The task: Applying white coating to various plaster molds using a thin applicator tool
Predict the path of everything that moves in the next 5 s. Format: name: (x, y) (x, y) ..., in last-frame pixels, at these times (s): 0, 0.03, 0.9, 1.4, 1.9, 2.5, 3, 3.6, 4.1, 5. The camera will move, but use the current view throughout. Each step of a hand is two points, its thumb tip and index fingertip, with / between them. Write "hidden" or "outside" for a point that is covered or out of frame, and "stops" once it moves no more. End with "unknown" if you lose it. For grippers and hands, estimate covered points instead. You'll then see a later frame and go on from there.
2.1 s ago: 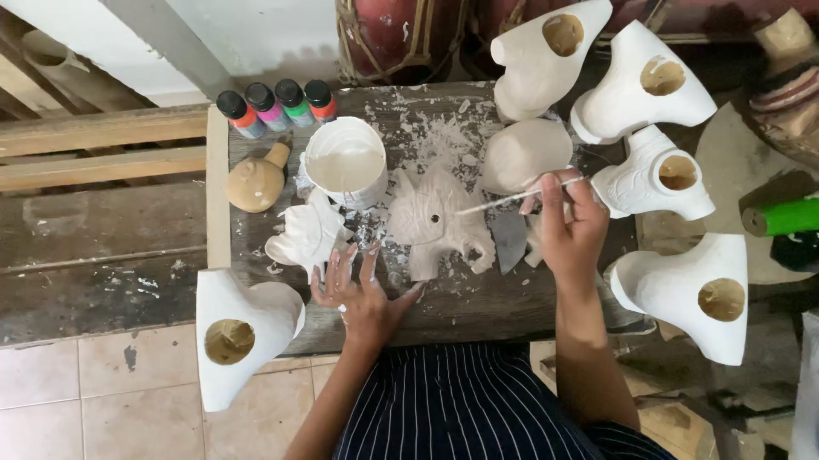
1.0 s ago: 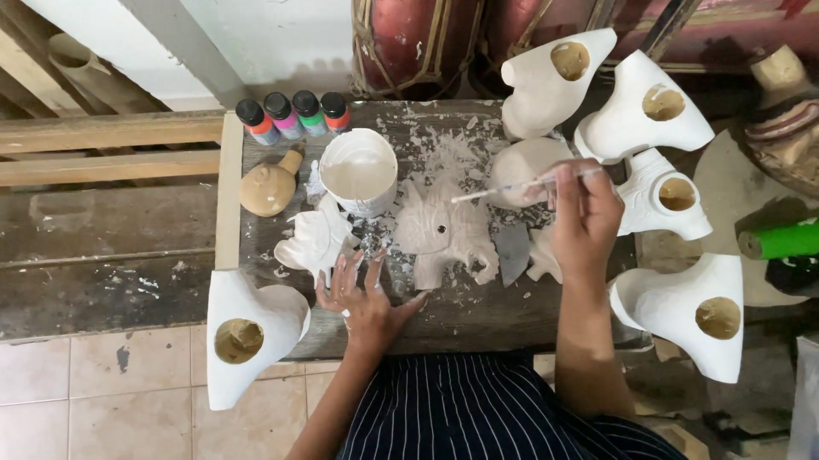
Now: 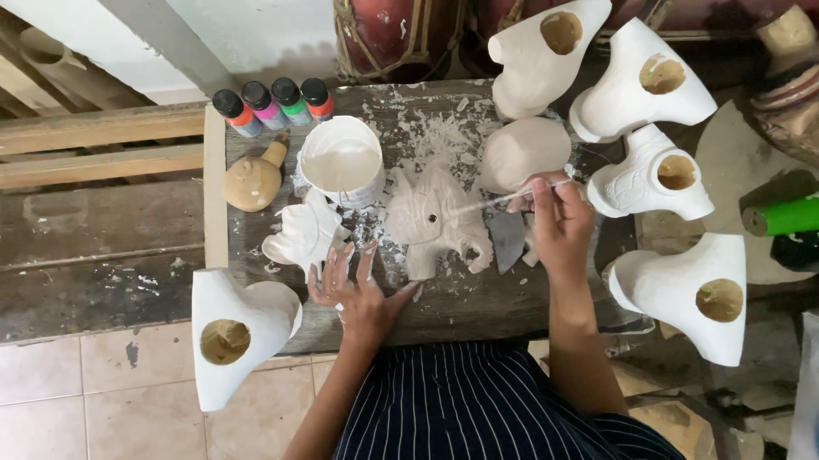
thin paintbrush: (512, 197) (509, 202) (523, 195) (512, 184) (515, 201) (526, 213) (519, 215) (512, 202) (524, 196) (515, 180)
right hand: (543, 181)/(527, 193) (543, 182)/(528, 196) (560, 175)/(540, 190) (537, 166)/(521, 179) (544, 180)/(529, 198) (556, 197)/(540, 214) (544, 204)/(528, 215) (542, 187)/(526, 199) (556, 178)/(536, 189) (546, 166)/(525, 177)

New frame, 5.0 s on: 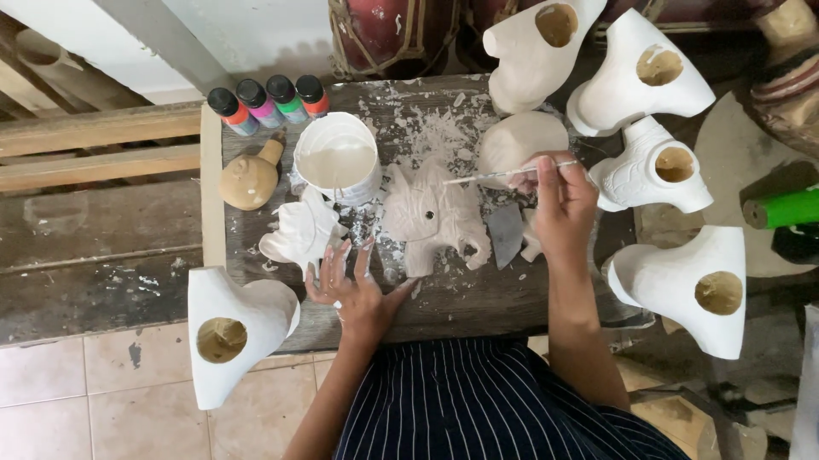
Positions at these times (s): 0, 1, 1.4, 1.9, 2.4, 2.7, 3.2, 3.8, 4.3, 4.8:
thin paintbrush: (511, 172) (495, 152) (497, 171) (499, 183) (498, 177) (501, 193) (503, 198) (513, 212) (512, 200) (505, 187)
right hand: (542, 158)/(522, 169) (523, 136)/(505, 151) (526, 142)/(510, 159) (521, 157)/(507, 171) (522, 159)/(506, 177) (530, 173)/(512, 189) (537, 179)/(517, 192) (535, 190)/(520, 207) (536, 183)/(516, 196) (536, 175)/(517, 187)

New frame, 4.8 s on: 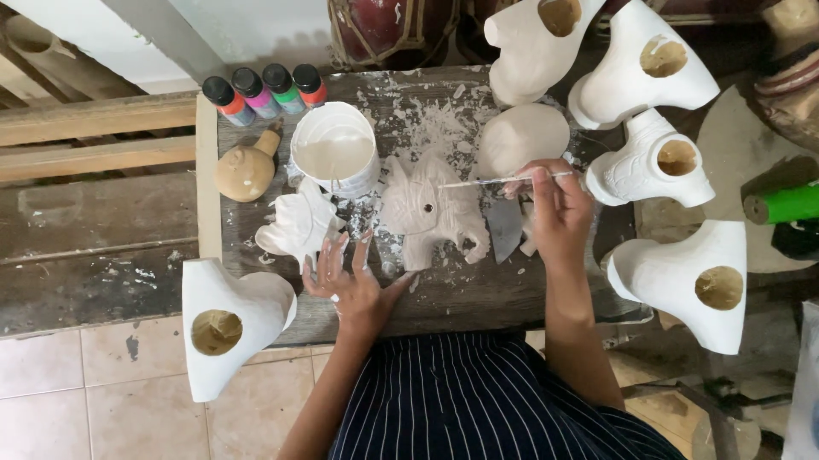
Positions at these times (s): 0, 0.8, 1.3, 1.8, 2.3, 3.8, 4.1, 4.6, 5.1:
thin paintbrush: (505, 180) (518, 177) (526, 190) (531, 190) (534, 194) (364, 98) (350, 137) (544, 151) (537, 202)
right hand: (537, 167)/(518, 180) (554, 161)/(535, 173) (560, 163)/(542, 183) (565, 164)/(549, 180) (568, 166)/(552, 187) (363, 91)/(358, 96) (345, 143)/(358, 139) (577, 136)/(556, 145) (575, 184)/(556, 200)

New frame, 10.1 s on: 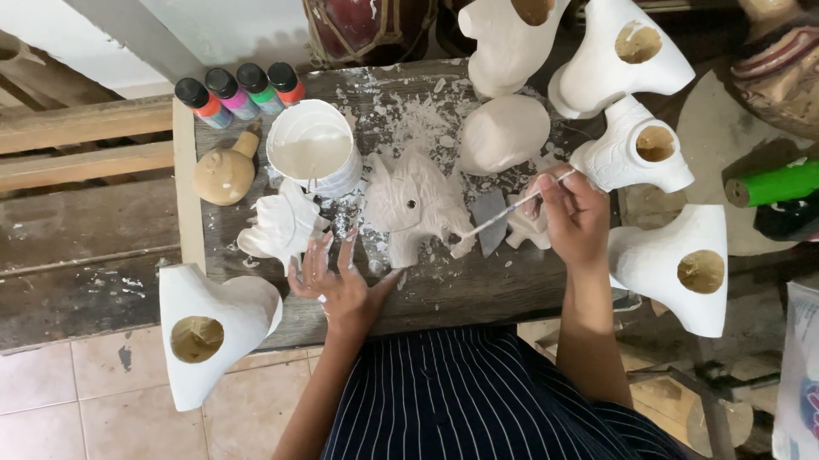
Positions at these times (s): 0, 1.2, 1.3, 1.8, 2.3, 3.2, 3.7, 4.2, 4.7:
thin paintbrush: (518, 204) (517, 232) (531, 220) (530, 227) (536, 224) (525, 228) (504, 231) (496, 235) (518, 220)
right hand: (541, 176)/(534, 199) (545, 211)/(533, 228) (573, 204)/(552, 215) (565, 214)/(549, 225) (569, 208)/(551, 221) (555, 212)/(540, 227) (498, 220)/(492, 232) (484, 225)/(478, 234) (525, 212)/(516, 226)

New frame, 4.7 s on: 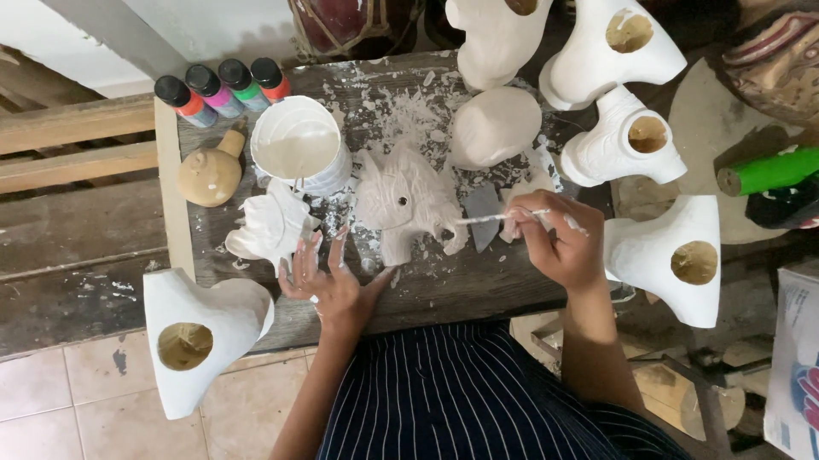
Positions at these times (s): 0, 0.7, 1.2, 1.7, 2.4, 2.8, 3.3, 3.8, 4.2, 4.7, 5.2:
thin paintbrush: (509, 216) (510, 197) (505, 187) (498, 176) (337, 100) (306, 123) (473, 157) (477, 162) (465, 147) (469, 144) (481, 140)
right hand: (516, 208)/(508, 222) (530, 183)/(517, 201) (524, 171)/(510, 190) (522, 160)/(507, 181) (350, 88)/(343, 85) (309, 126)/(302, 127) (500, 130)/(486, 148) (504, 131)/(490, 152) (496, 127)/(481, 142) (496, 121)/(480, 139) (517, 115)/(500, 130)

